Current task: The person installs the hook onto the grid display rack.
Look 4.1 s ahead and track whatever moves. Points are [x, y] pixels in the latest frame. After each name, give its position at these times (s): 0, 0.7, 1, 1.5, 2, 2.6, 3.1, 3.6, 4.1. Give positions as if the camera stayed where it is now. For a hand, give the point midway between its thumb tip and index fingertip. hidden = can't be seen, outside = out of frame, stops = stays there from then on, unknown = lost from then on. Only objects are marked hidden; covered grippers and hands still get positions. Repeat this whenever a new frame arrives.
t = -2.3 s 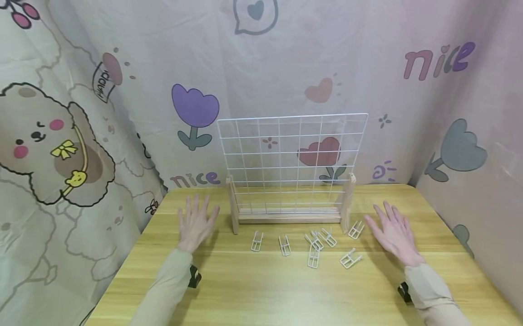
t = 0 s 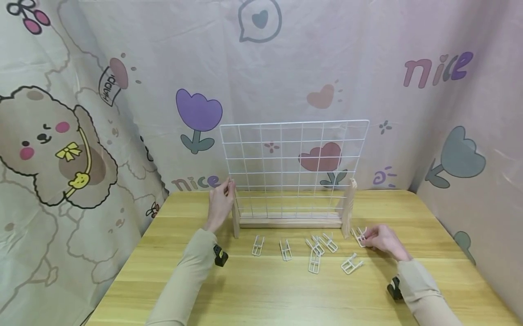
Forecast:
white wire hook: [360, 237] [360, 239] [361, 238] [361, 237] [361, 231] [361, 221] [362, 209] [356, 199] [347, 184]
right hand: [361, 245] [363, 247] [363, 247] [362, 247] [361, 239] [360, 227] [361, 216] [355, 206] [346, 191]

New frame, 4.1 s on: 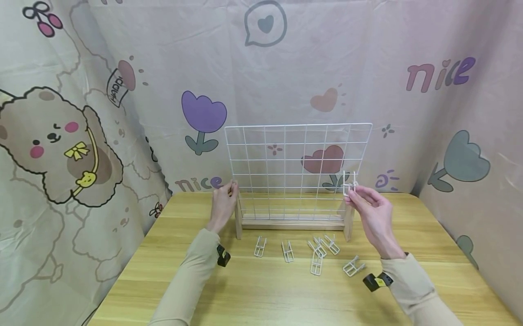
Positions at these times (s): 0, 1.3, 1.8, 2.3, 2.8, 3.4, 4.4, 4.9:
white wire hook: [350, 186] [340, 153] stops
right hand: [349, 193] [340, 159] [339, 155] [340, 155] [339, 158] [338, 161] [342, 171] [337, 197]

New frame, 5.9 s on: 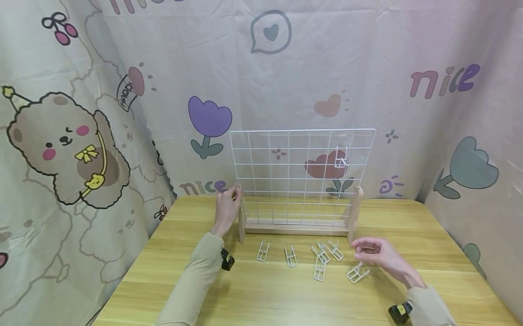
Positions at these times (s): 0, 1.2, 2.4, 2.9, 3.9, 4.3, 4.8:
right hand: [352, 255] [355, 253] [357, 265] [356, 265] [358, 271] stops

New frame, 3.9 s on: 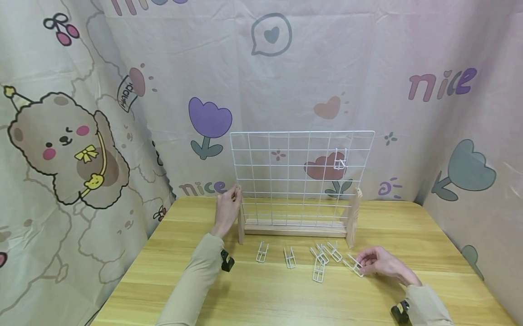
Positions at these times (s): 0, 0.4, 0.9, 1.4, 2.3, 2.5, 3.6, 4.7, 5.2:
white wire hook: [355, 265] [355, 265] [355, 265] [355, 265] [349, 251] [346, 248] [336, 230] [327, 208] [323, 196]
right hand: [357, 272] [358, 273] [358, 273] [358, 272] [350, 260] [348, 256] [336, 236] [327, 214] [323, 202]

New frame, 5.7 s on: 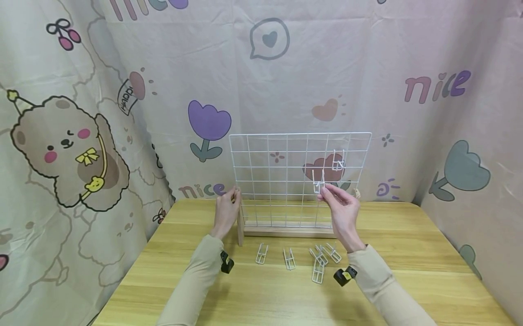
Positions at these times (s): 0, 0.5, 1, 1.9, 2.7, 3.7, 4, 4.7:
white wire hook: [319, 183] [318, 172] [315, 163] stops
right hand: [319, 188] [318, 175] [315, 166] [314, 162] [315, 166] [317, 175] [319, 185] [329, 221]

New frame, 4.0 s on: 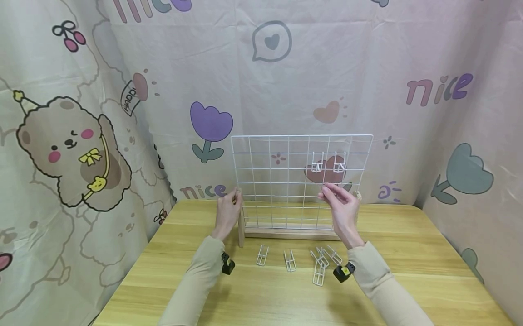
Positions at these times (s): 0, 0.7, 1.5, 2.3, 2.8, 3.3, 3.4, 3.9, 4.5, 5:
right hand: [320, 187] [331, 223] [331, 244] [338, 259] [340, 264] [340, 265] [340, 265] [340, 266] stops

